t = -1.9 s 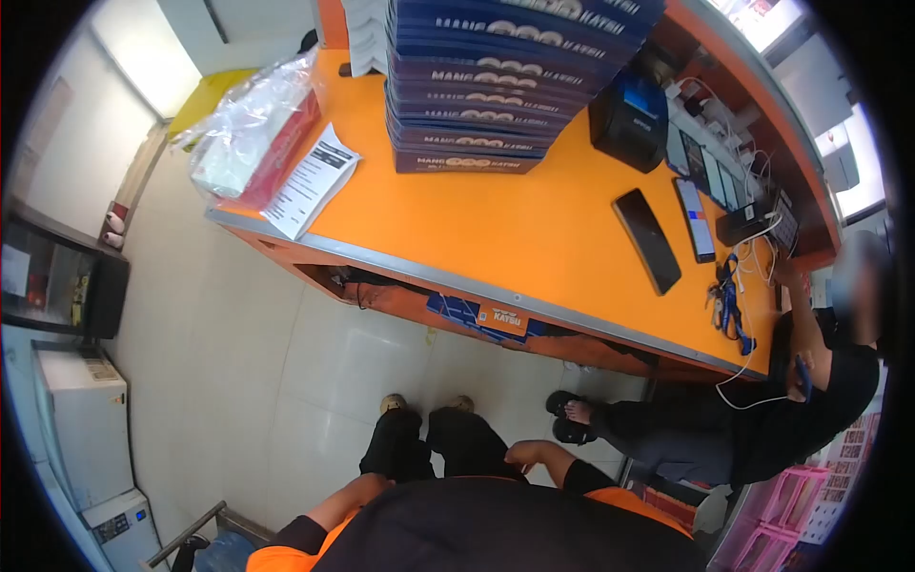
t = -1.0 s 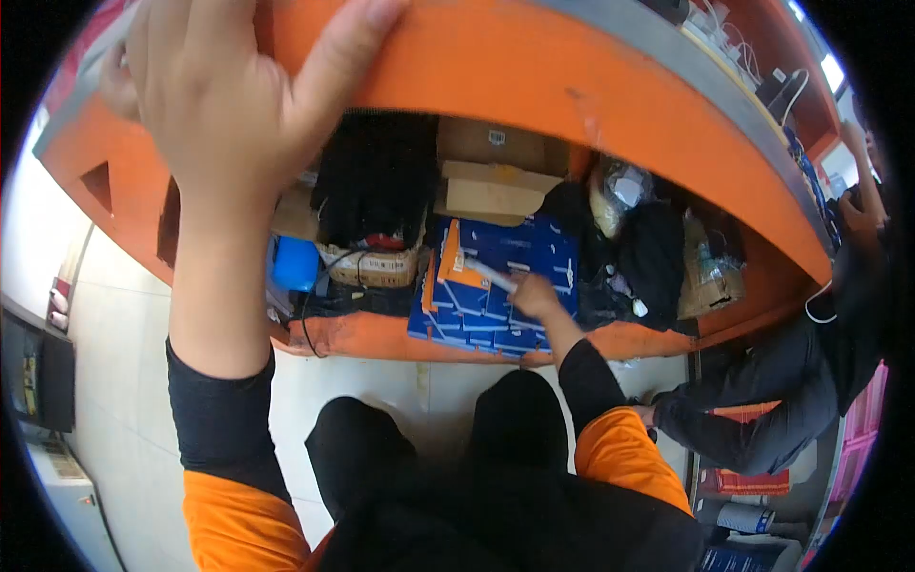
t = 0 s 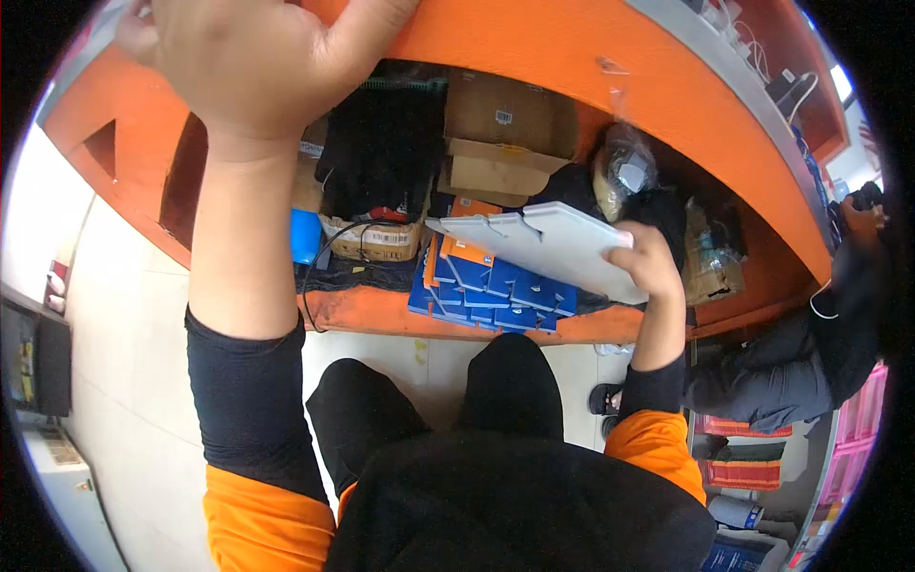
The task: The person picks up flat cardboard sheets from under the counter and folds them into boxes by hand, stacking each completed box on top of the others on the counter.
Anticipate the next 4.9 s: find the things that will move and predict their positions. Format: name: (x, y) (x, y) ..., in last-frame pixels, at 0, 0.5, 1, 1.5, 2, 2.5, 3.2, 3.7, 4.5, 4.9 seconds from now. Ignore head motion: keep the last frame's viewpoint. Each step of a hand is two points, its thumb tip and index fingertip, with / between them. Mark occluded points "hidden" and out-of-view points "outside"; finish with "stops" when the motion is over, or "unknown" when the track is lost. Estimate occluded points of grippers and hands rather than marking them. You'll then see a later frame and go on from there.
bundle of flat blue-and-white cardboard sheets: (546, 249) (519, 344) (480, 369) hidden hidden hidden hidden hidden hidden hidden
left hand: outside (392, 330)/(385, 300) (388, 380)/(388, 368) (186, 538)/(217, 494) unknown
right hand: (610, 254)/(611, 243) (633, 339)/(627, 313) (561, 357)/(554, 337) (695, 420)/(637, 369) unknown

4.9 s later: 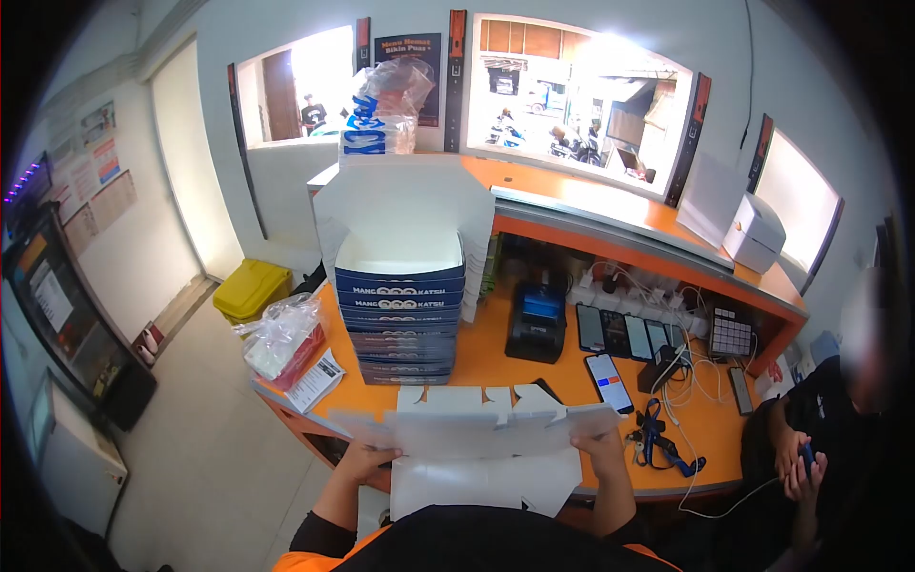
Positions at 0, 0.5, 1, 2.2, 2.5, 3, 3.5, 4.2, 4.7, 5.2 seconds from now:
bundle of flat blue-and-white cardboard sheets: (479, 432) (487, 421) (528, 446) (518, 437) (528, 441) (537, 439) (505, 447) (512, 451) (514, 454) (502, 463)
left hand: (398, 454)/(398, 436) (401, 456)/(403, 432) (504, 429)/(481, 385) (509, 407)/(491, 371) (543, 413)/(512, 368) (571, 431)/(544, 391) (446, 443)/(442, 424) (460, 468)/(467, 447) (459, 427)/(462, 417) (500, 443)/(485, 426)
right hand: (573, 444)/(578, 419) (581, 447)/(579, 428) (576, 467)/(583, 449) (560, 460)/(566, 441) (555, 459)/(563, 438) (559, 460)/(565, 439) (579, 456)/(578, 435) (533, 404)/(531, 374) (528, 413)/(520, 397) (505, 464)/(516, 430)

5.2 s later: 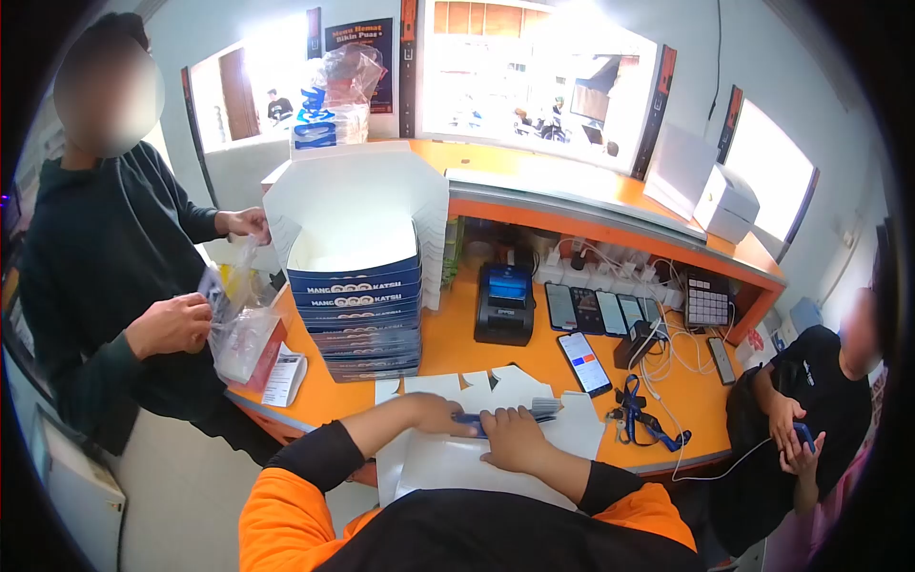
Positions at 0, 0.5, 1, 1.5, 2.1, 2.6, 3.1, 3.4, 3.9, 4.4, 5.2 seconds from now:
bundle of flat blue-and-white cardboard sheets: (479, 453) (473, 446) (491, 452) (483, 458) (490, 461) (480, 453) (467, 454) (473, 436) (478, 418) (499, 420) (498, 413)
left hand: (474, 434)/(458, 416) (463, 431)/(464, 402) (481, 426)/(482, 407) (467, 439)/(481, 415) (470, 449)/(479, 420) (466, 439)/(476, 410) (427, 435)/(395, 393) (421, 448)/(392, 407) (428, 448)/(423, 433) (446, 451)/(445, 438) (432, 446)/(426, 433)
right hand: (482, 455)/(490, 418) (457, 452)/(474, 406) (476, 381)/(498, 383) (470, 436)/(500, 418) (477, 420)/(502, 421) (472, 417)/(499, 405) (476, 412)/(501, 405) (492, 374)/(514, 369) (491, 365)/(503, 350) (499, 472)/(491, 454) (488, 458)/(487, 451)

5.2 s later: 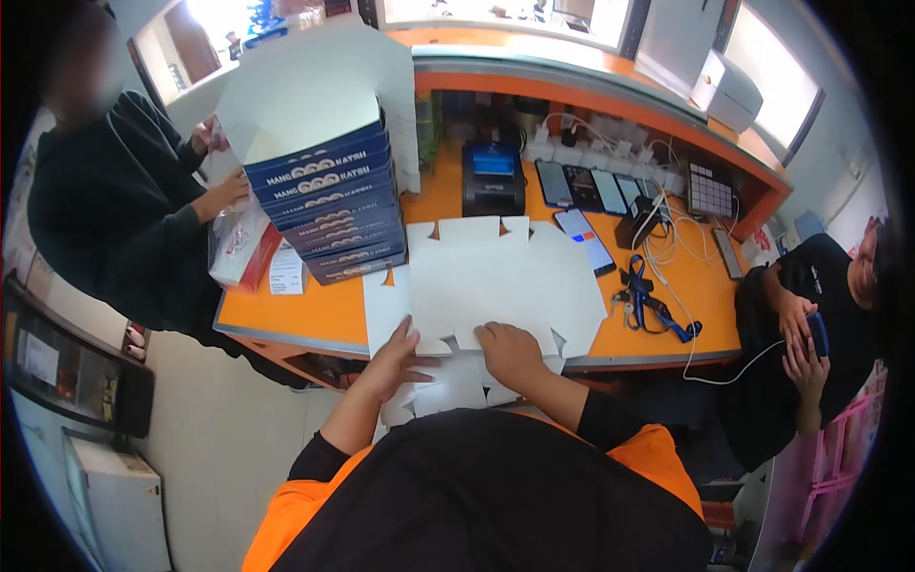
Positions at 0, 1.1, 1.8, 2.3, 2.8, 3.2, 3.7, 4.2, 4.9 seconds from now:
bundle of flat blue-and-white cardboard sheets: (493, 293) (491, 305) (499, 306) (493, 298) (488, 296) (495, 302) (491, 298) (480, 314) (500, 324)
left hand: (423, 336)/(418, 324) (442, 356)/(422, 315) (429, 324)/(431, 335) (422, 303)/(430, 313) (420, 306)/(429, 317) (428, 325)/(431, 337) (402, 298)/(390, 289) (420, 297)/(435, 290) (456, 301)/(428, 272)
right hand: (488, 346)/(485, 338) (482, 367)/(479, 359) (479, 371)/(478, 336) (527, 383)/(535, 348) (546, 361)/(534, 344) (528, 365)/(524, 355) (522, 362)/(519, 352) (522, 380)/(516, 374) (467, 342)/(503, 367)

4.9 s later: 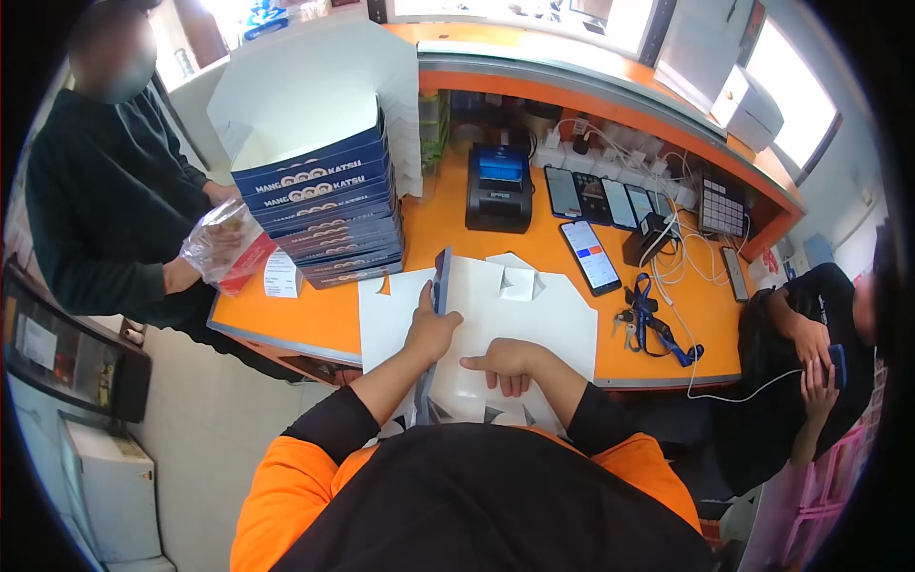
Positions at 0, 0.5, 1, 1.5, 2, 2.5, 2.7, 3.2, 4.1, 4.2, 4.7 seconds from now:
bundle of flat blue-and-white cardboard sheets: (497, 340) (495, 349) (479, 348) (505, 379) (489, 339) (470, 346) (456, 355) (379, 381) stops
blue Mang Katsu cardboard box: hidden hidden hidden hidden hidden hidden hidden (514, 344) (516, 248) (530, 232) (471, 345)
left hand: (454, 316)/(427, 283) (429, 314)/(413, 283) (391, 317)/(399, 283) (510, 321)/(513, 273) (415, 315)/(404, 286) (486, 426)/(496, 378) (478, 408)/(480, 391) (502, 336)/(480, 340) (567, 295)/(584, 241) (609, 331)/(625, 273) (553, 306)/(582, 268)
right hand: (463, 361)/(498, 386) (539, 346)/(551, 338) (568, 367)/(561, 346) (526, 366)/(523, 341) (569, 324)/(573, 293) (564, 313)/(585, 276) (564, 333)/(582, 300) (580, 387)/(587, 380) (652, 415)/(679, 399) (645, 384)/(675, 360) (605, 422)/(600, 360)

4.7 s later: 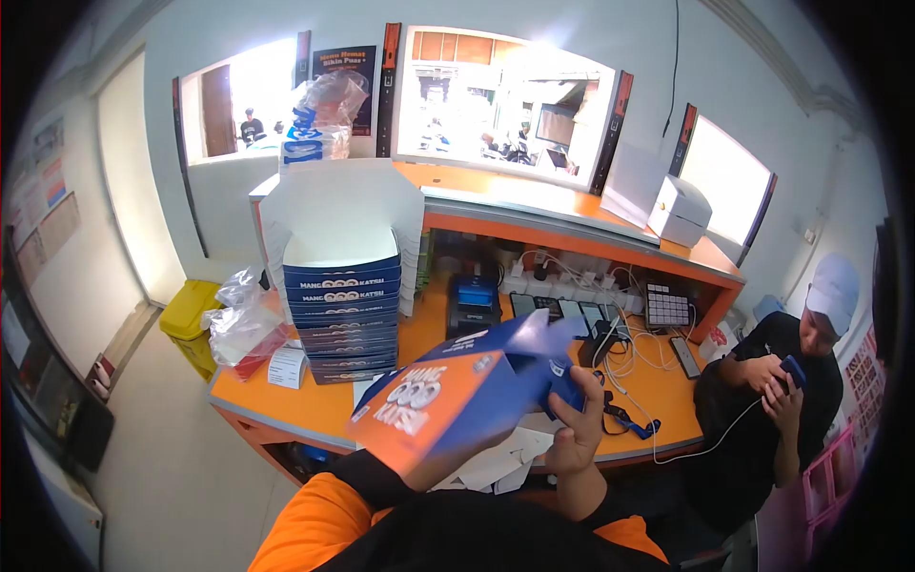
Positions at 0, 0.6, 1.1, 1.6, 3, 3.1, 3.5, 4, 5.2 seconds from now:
blue Mang Katsu cardboard box: (472, 393) (437, 385) (439, 460) (449, 468) (459, 334) (457, 346) (413, 356) (412, 374) (415, 381)
left hand: (522, 365)/(539, 345) (464, 422)/(477, 393) (438, 514)/(464, 506) (436, 518)/(470, 490) (406, 347)/(408, 323) (400, 346)/(401, 322) (427, 365)/(412, 327) (407, 353)/(428, 336) (420, 379)/(430, 346)
right hand: (567, 426)/(556, 390) (482, 445)/(492, 391) (469, 490)/(444, 467) (474, 513)/(445, 484) (441, 416)/(446, 400) (447, 425)/(453, 417) (469, 403)/(479, 408) (453, 419)/(470, 418) (464, 444)/(483, 444)

